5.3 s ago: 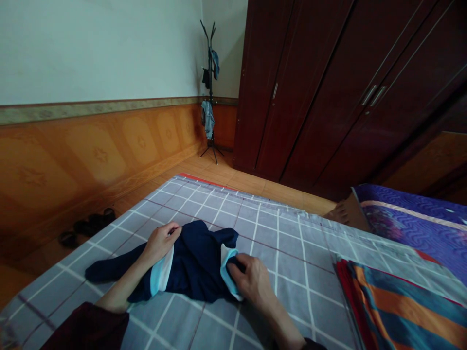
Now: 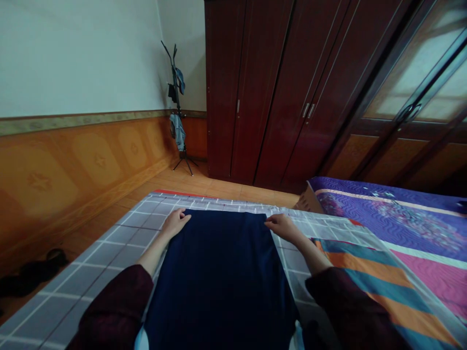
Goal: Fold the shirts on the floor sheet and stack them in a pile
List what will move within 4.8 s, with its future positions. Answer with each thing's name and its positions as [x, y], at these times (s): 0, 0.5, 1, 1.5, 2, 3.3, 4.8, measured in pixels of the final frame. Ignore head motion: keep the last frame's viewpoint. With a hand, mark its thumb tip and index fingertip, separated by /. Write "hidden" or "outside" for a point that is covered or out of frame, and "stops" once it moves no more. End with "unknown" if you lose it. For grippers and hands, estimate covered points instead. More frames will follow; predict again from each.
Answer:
navy polo shirt with light blue and white shoulder stripes: [220, 287] [222, 270] [225, 264] [225, 262] [225, 262] [222, 262] [227, 257]
left hand: [190, 217]/[189, 213] [186, 211]/[185, 212] [186, 216]/[188, 207] [188, 215]/[187, 214] [188, 211]/[185, 214] [186, 211]/[183, 209] [193, 202]/[190, 203]
right hand: [268, 226]/[266, 227] [263, 217]/[263, 217] [265, 217]/[263, 217] [263, 218]/[264, 220] [257, 217]/[262, 222] [266, 217]/[266, 220] [271, 208]/[270, 210]

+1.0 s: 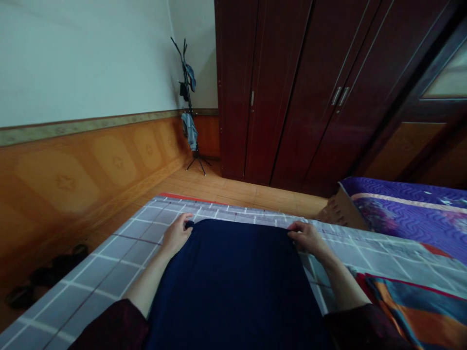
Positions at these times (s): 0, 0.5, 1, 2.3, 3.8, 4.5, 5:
navy polo shirt with light blue and white shoulder stripes: [235, 297] [235, 295] [235, 297] [231, 297] [238, 288] [244, 303] [245, 308]
left hand: [189, 227]/[192, 216] [190, 227]/[190, 225] [190, 222]/[188, 224] [189, 222]/[186, 217] [199, 209]/[195, 210] [156, 308]/[155, 275] [150, 295]/[155, 280]
right hand: [289, 233]/[286, 232] [286, 235]/[288, 237] [278, 234]/[286, 241] [290, 233]/[291, 237] [298, 222]/[295, 223] [293, 226]/[293, 219] [297, 227]/[295, 220]

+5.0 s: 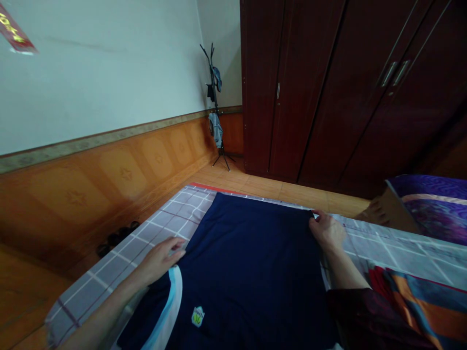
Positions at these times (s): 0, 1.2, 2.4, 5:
navy polo shirt with light blue and white shoulder stripes: [254, 272] [251, 255] [245, 275] [245, 275]
left hand: [185, 249]/[188, 242] [217, 187]/[217, 189] [154, 308]/[160, 274] outside/[205, 330]

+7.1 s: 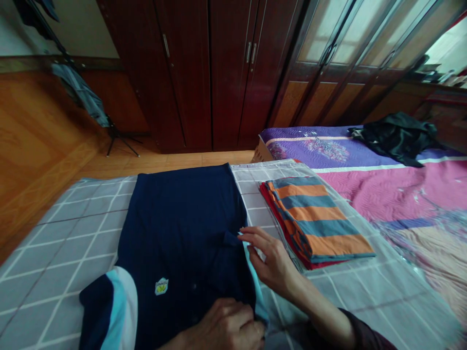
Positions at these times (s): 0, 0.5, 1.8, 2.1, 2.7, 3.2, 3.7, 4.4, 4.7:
left hand: [260, 341]/[256, 335] [225, 267]/[227, 246] [236, 297]/[244, 302] [234, 297]/[239, 301] [223, 256]/[223, 247] [200, 250]/[208, 244] [236, 280]/[244, 255] [241, 306]/[249, 262] [236, 318]/[240, 268]
right hand: [252, 250]/[235, 242] [251, 232]/[250, 233] [246, 231]/[247, 230] [248, 230]/[245, 229] [247, 229]/[243, 228] [246, 228]/[243, 219] [248, 230]/[242, 218] [244, 230]/[239, 215] [239, 240]/[233, 221]

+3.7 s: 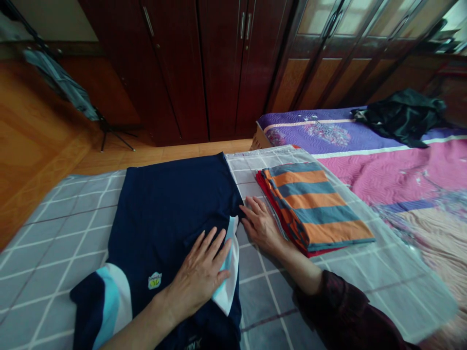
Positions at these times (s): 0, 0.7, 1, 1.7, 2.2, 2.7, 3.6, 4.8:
navy polo shirt with light blue and white shoulder stripes: [175, 235] [176, 237] [180, 240] [191, 232] [187, 233] [189, 230] [192, 225] [187, 224]
left hand: [231, 271]/[238, 246] [236, 296]/[243, 253] [230, 309]/[235, 260] [89, 349]/[85, 337] [78, 336]/[69, 318] unknown
right hand: [243, 221]/[237, 208] [239, 220]/[233, 206] [234, 231]/[227, 212] outside outside outside [165, 293]/[160, 285] [151, 269]/[146, 255]

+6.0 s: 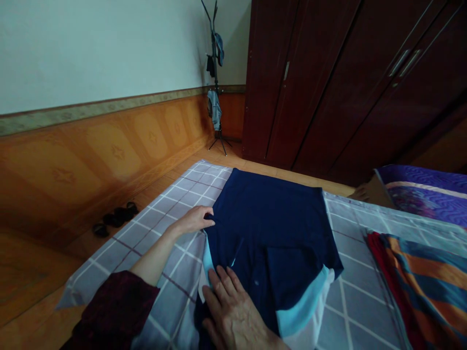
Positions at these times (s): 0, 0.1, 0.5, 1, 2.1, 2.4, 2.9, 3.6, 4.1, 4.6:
navy polo shirt with light blue and white shoulder stripes: [269, 239] [270, 240] [271, 240] [271, 239] [271, 241] [270, 241] [271, 239] [270, 239] [264, 250] [264, 250]
left hand: [214, 222]/[213, 221] [215, 220]/[214, 219] [219, 218]/[218, 218] [219, 221]/[222, 216] [227, 221]/[233, 216] [228, 225]/[229, 213] [221, 217]/[225, 212] [236, 234]/[239, 214] [231, 284]/[238, 277] outside
right hand: [203, 322]/[201, 289] [203, 323]/[200, 291] [207, 325]/[200, 302] [211, 332]/[200, 318] [239, 263]/[233, 261] [244, 268]/[240, 273] [244, 275]/[241, 279] [239, 271]/[240, 251] [279, 311]/[269, 283] outside

